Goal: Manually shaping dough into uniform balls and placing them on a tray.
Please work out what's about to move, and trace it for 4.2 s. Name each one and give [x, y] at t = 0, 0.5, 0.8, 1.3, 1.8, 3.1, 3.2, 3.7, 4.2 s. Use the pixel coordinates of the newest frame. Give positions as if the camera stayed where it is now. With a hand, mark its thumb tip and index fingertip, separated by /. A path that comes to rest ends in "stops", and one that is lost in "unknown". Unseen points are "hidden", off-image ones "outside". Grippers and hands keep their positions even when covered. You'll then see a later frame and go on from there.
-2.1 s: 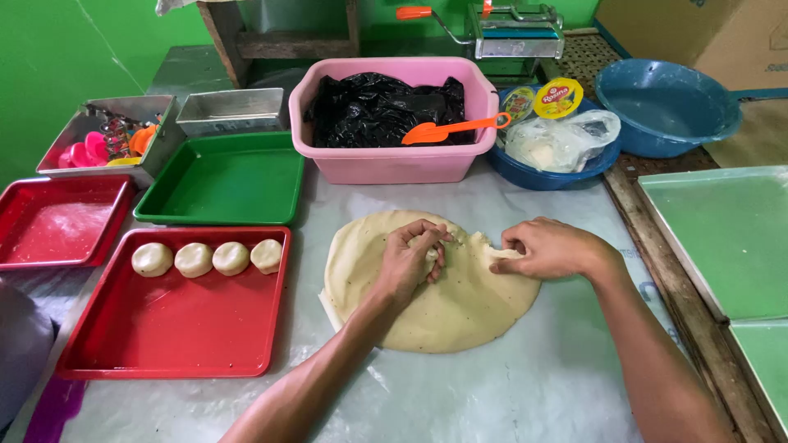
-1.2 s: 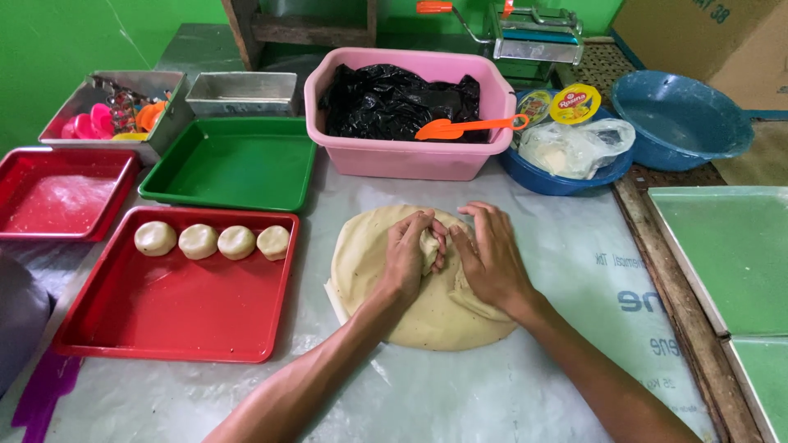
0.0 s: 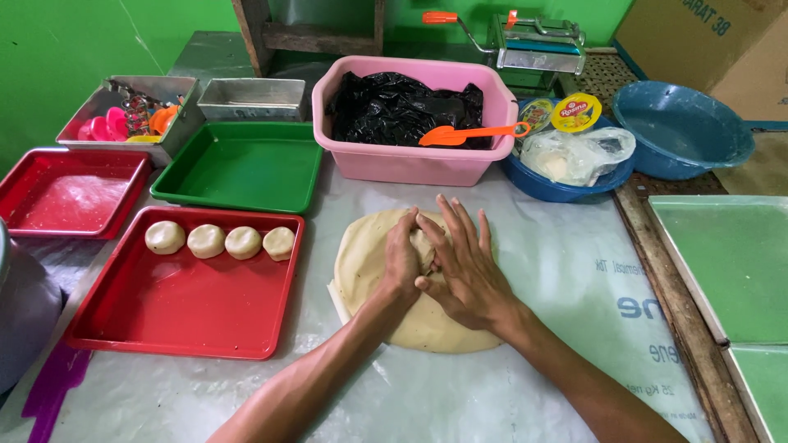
small dough ball: [424, 250] [433, 247] [452, 241] [445, 238] [438, 241] [443, 246] stops
left hand: [414, 204]/[434, 228] [438, 219]/[438, 220] [488, 256]/[475, 231] [474, 234]/[468, 230] [467, 226]/[461, 231] [457, 216]/[459, 219] [456, 230]/[456, 218] [447, 242]/[452, 217] [444, 211]/[452, 230]
right hand: [414, 280]/[419, 217] [453, 234]/[451, 204] [504, 231]/[492, 230] [504, 246]/[497, 244] [504, 232]/[496, 227] [477, 214]/[472, 207] [484, 214]/[477, 206] [481, 215]/[475, 205] [475, 218]/[468, 212]

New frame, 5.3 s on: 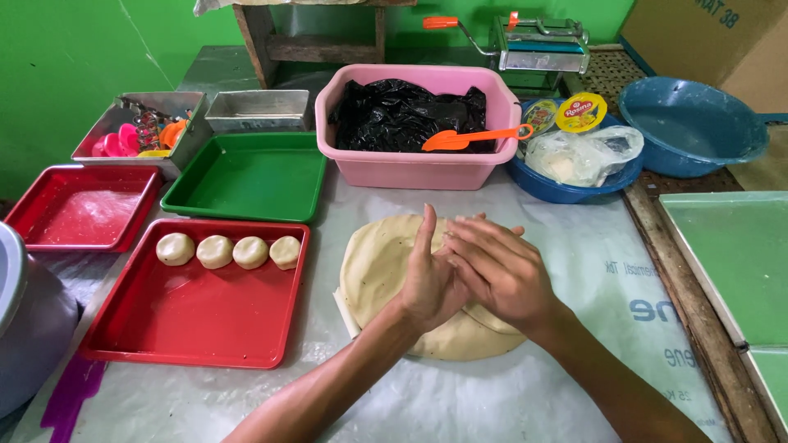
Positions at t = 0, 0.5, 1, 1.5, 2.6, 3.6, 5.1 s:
small dough ball: [461, 262] [487, 265] [446, 256] [439, 245] [440, 255] [437, 246] [438, 254]
left hand: [421, 203]/[492, 212] [430, 218]/[491, 224] [424, 211]/[471, 208] [462, 228]/[466, 239] [453, 228]/[459, 251] [460, 229]/[470, 227] [454, 237]/[458, 242]
right hand: [445, 254]/[444, 241] [465, 243]/[482, 279] [454, 266]/[439, 239] [488, 229]/[477, 196] [501, 233]/[495, 225] [461, 252]/[456, 246] [464, 242]/[463, 223]

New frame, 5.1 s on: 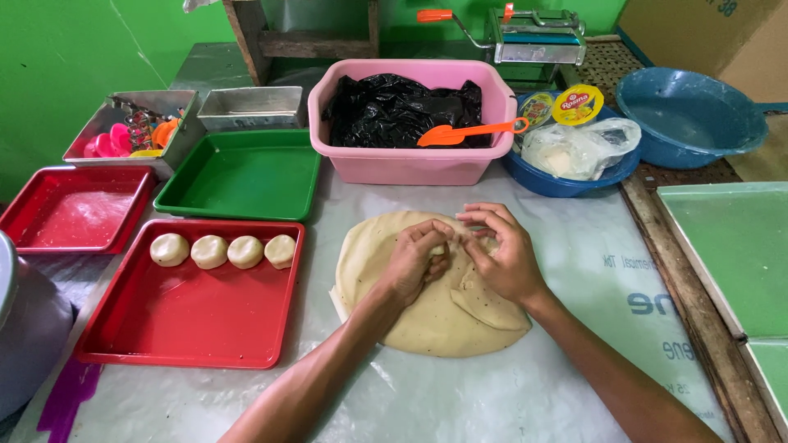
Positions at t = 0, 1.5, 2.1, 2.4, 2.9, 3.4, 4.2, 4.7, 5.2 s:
small dough ball: [433, 250] [426, 251] [421, 249] [450, 228] [498, 232] [413, 271] [417, 265] [419, 266] [426, 262]
left hand: [449, 232]/[453, 237] [432, 210]/[442, 256] [425, 218]/[435, 250] [412, 202]/[458, 197] [410, 196]/[444, 201] [393, 218]/[431, 205] [418, 238]/[433, 237] [421, 239]/[436, 240] [437, 241]/[440, 238]
right hand: [459, 238]/[458, 218] [468, 236]/[463, 229] [468, 235]/[464, 227] [468, 243]/[474, 193] [463, 198]/[464, 239] [396, 286]/[395, 228] [495, 252]/[491, 244] [495, 244]/[491, 239] [439, 268]/[434, 257]

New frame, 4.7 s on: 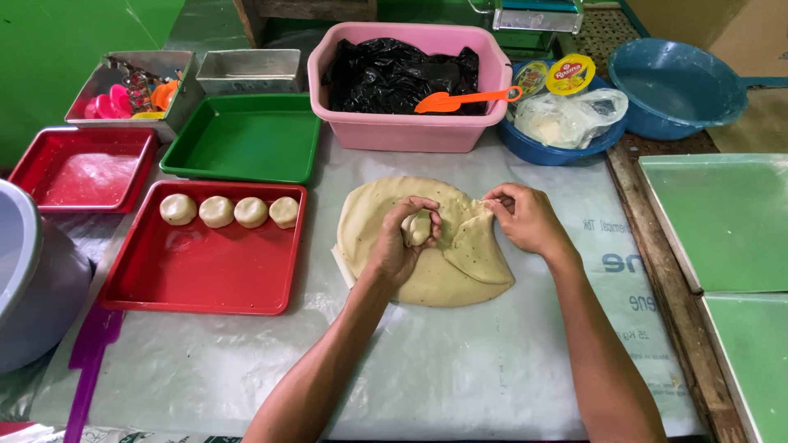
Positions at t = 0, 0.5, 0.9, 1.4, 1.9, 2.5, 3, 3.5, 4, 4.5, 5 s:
small dough ball: [416, 226] [423, 223] [426, 223] [425, 224] [423, 225] [421, 230] [412, 226] [475, 236] [433, 255] [409, 243] [442, 249]
left hand: [419, 200]/[433, 202] [434, 202]/[437, 200] [441, 206]/[442, 193] [443, 223]/[443, 195] [435, 222]/[439, 193] [426, 212]/[440, 198] [412, 189]/[416, 229] [388, 187]/[461, 192] [415, 215]/[450, 193] [374, 199]/[379, 149] [432, 220]/[423, 156]
right hand: [490, 208]/[486, 203] [436, 227]/[432, 217] [443, 221]/[439, 204] [452, 212]/[449, 194] [450, 212]/[446, 196] [446, 211]/[445, 196] [429, 222]/[430, 204] [447, 200]/[442, 227] [432, 268]/[416, 212] [408, 255]/[414, 187] [465, 213]/[433, 189]

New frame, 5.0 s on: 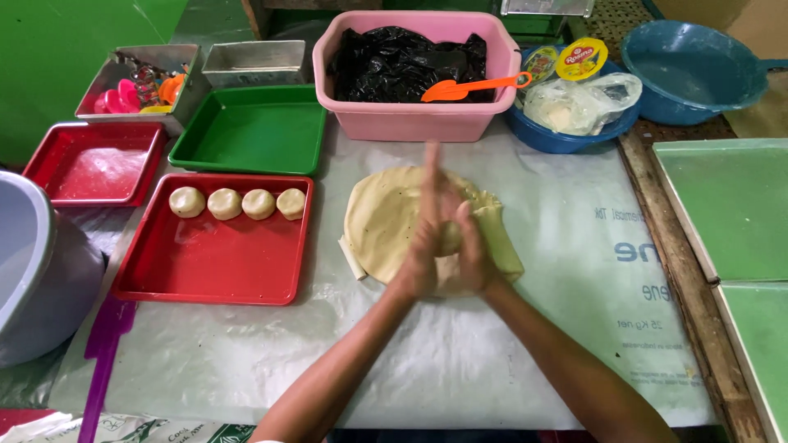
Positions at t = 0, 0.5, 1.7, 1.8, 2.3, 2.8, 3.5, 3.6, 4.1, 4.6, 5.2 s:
small dough ball: [449, 237] [487, 238] [413, 232] [426, 231] [434, 241] [480, 247] [483, 244] [459, 243] [419, 231] [442, 208] [436, 218]
left hand: [439, 207]/[430, 143] [493, 274]/[477, 180] [366, 182]/[358, 144] [397, 206]/[387, 151] [413, 197]/[399, 144] [498, 302]/[487, 173] [505, 301]/[488, 177] [475, 224]/[446, 157] [387, 167]/[388, 170] [457, 200]/[456, 203] [455, 222]/[421, 172]
right hand: [474, 201]/[441, 176] [537, 176]/[511, 121] [408, 242]/[415, 189] [429, 232]/[424, 170] [454, 219]/[437, 181] [511, 189]/[470, 161] [518, 171]/[471, 151] [470, 188]/[469, 251] [411, 260]/[404, 210] [423, 239]/[432, 170] [426, 241]/[424, 182]

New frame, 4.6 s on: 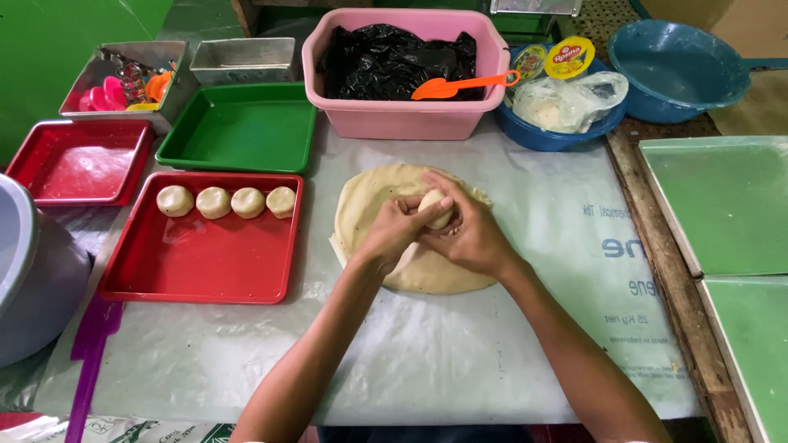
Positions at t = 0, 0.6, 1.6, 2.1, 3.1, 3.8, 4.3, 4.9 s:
small dough ball: [435, 209] [429, 220] [439, 226] [445, 223] [428, 218] [421, 219] stops
left hand: [449, 202]/[449, 204] [448, 223]/[414, 173] [451, 229]/[416, 178] [448, 226]/[416, 185] [458, 225]/[435, 215] [460, 235]/[443, 224] [458, 231]/[448, 221] [452, 224]/[441, 219]
right hand: [415, 241]/[424, 172] [419, 242]/[417, 184] [417, 240]/[416, 209] [426, 239]/[425, 218] [437, 215]/[414, 204] [420, 231]/[410, 206] [420, 224]/[413, 201] [418, 227]/[413, 199]

